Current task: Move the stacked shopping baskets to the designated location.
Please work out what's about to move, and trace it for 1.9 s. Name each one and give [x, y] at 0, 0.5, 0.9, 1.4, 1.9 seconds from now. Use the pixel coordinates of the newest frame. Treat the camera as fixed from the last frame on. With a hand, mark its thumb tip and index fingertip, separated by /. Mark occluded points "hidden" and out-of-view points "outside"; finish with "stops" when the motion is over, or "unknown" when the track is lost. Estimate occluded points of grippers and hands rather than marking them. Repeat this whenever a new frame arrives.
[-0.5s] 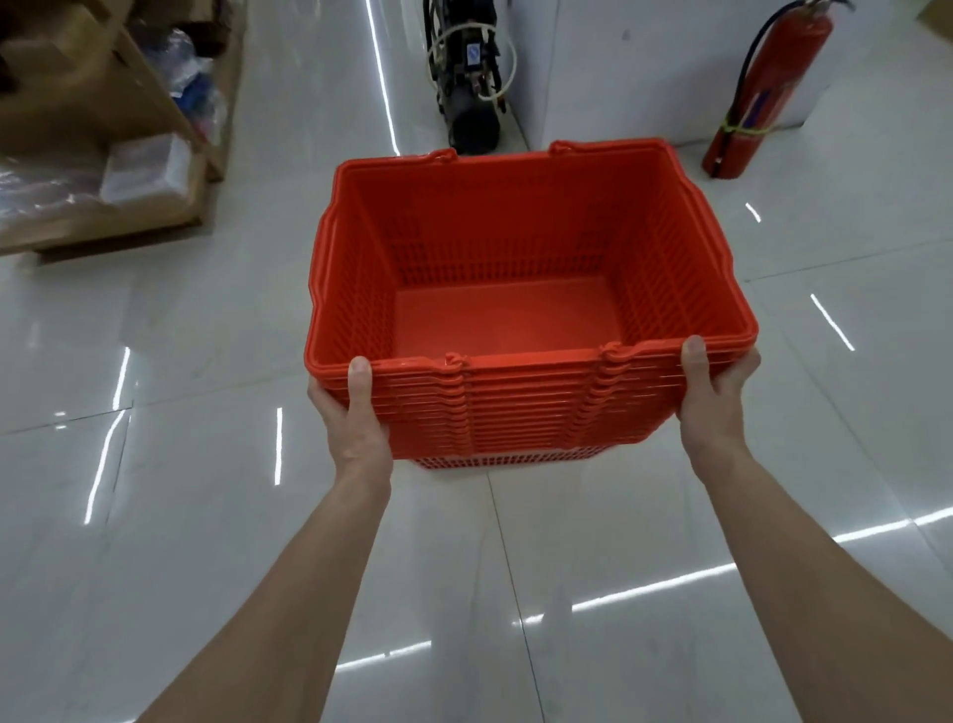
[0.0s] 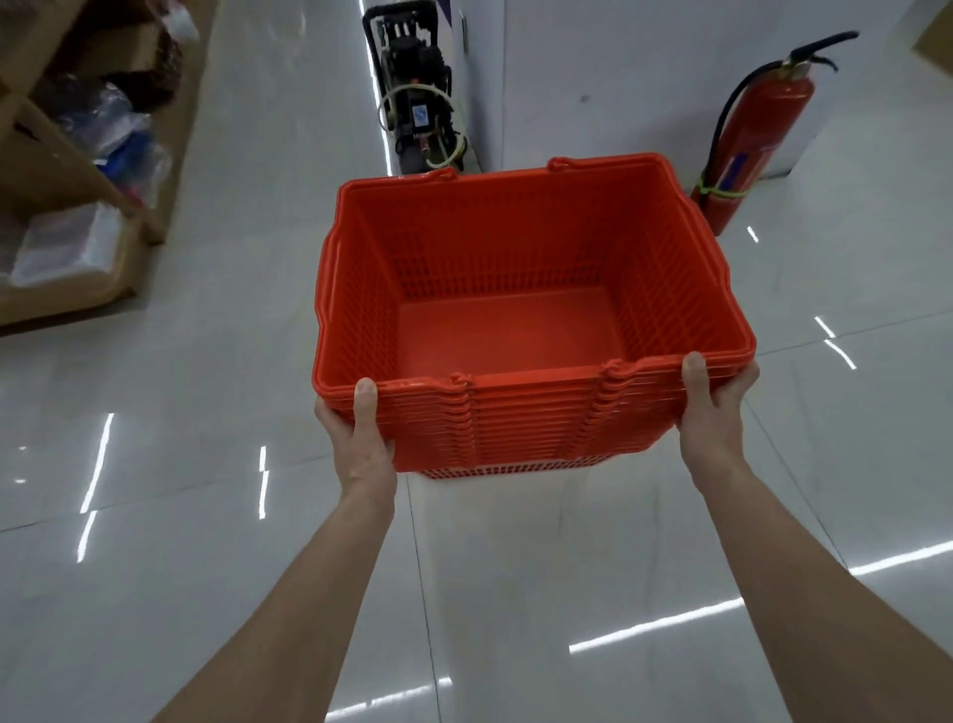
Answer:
stack of red plastic shopping baskets: [524, 319] [597, 162] [643, 92] [663, 71] [679, 64]
left hand: [362, 379]/[341, 374] [470, 212]/[444, 215] [541, 144]/[504, 156] [567, 110]/[534, 122] [589, 97]/[545, 117]
right hand: [696, 350]/[734, 336] [736, 182]/[763, 186] [768, 102]/[785, 107] [776, 76]/[789, 84] [781, 79]/[802, 79]

